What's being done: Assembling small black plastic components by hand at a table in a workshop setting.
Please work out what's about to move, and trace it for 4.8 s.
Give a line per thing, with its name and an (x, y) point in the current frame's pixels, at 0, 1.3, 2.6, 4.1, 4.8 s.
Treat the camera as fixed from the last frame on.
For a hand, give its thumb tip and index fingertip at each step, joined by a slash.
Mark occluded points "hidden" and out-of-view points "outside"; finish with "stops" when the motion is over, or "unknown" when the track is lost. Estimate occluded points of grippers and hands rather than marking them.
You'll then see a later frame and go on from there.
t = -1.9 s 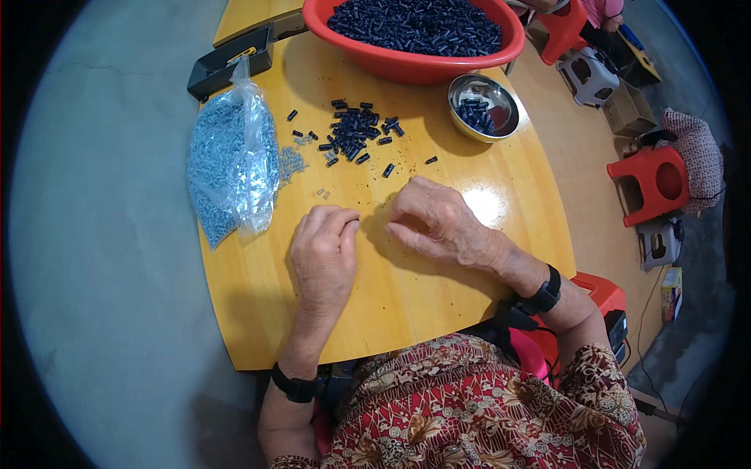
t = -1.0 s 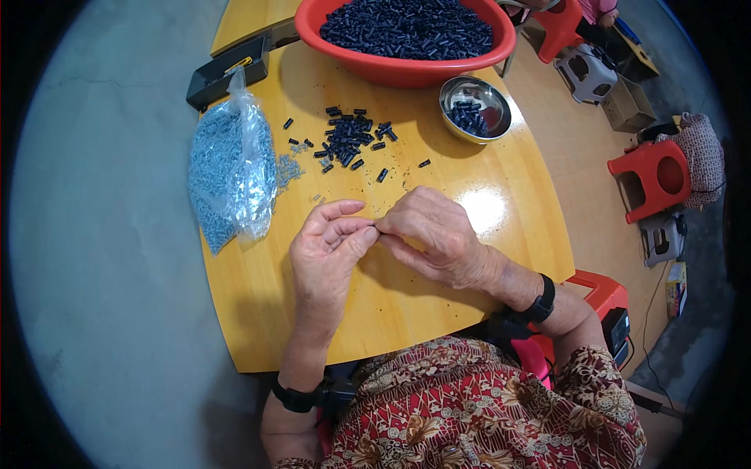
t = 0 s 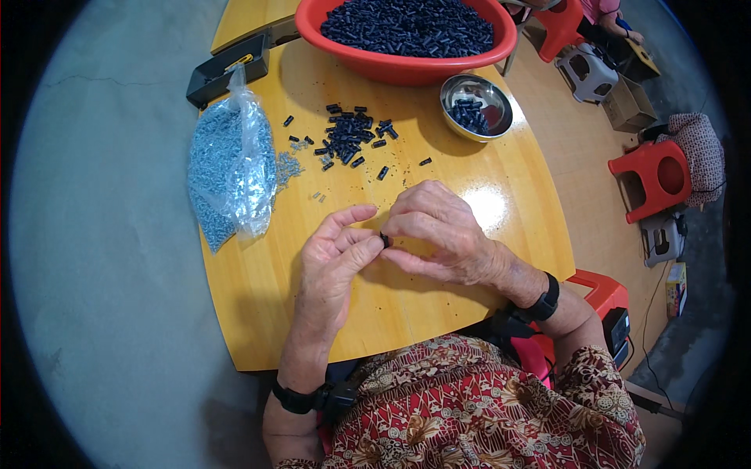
black cylindrical plastic housing: (385, 240) (318, 218) (328, 216) hidden (375, 242)
left hand: (375, 239)/(371, 209) (317, 223)/(313, 211) (327, 223)/(327, 211) (372, 247)/(373, 234) (372, 249)/(370, 232)
right hand: (391, 251)/(393, 230) (351, 159)/(346, 151) (336, 165)/(338, 156) (390, 253)/(382, 241) (395, 249)/(391, 235)

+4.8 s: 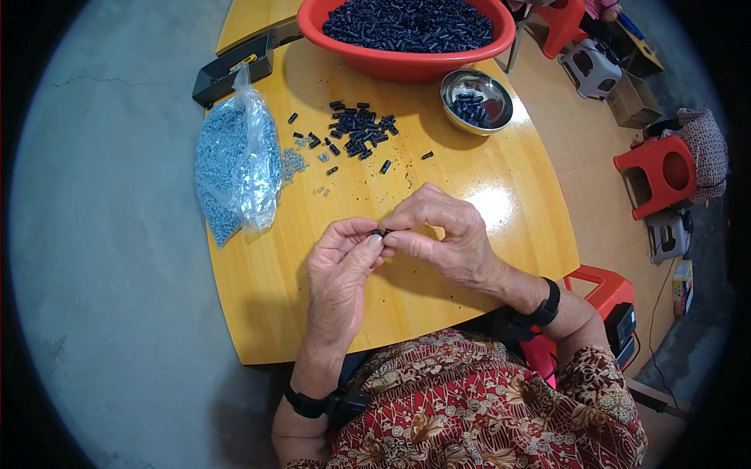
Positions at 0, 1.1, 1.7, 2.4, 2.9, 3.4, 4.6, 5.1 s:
black cylindrical plastic housing: (377, 233) (385, 233) (391, 237) (385, 234) (386, 237) (391, 239) (397, 242) (401, 244)
left hand: (374, 240)/(372, 224) (382, 242)/(376, 225) (381, 241)/(383, 231) (377, 239)/(384, 228) (379, 240)/(385, 231) (384, 243)/(389, 235) (385, 243)/(395, 237) (392, 243)/(401, 239)
right hand: (396, 241)/(392, 226) (414, 226)/(402, 216) (410, 229)/(401, 218) (415, 225)/(408, 215) (413, 230)/(407, 219) (412, 237)/(410, 227) (406, 255)/(402, 220) (406, 255)/(417, 233)

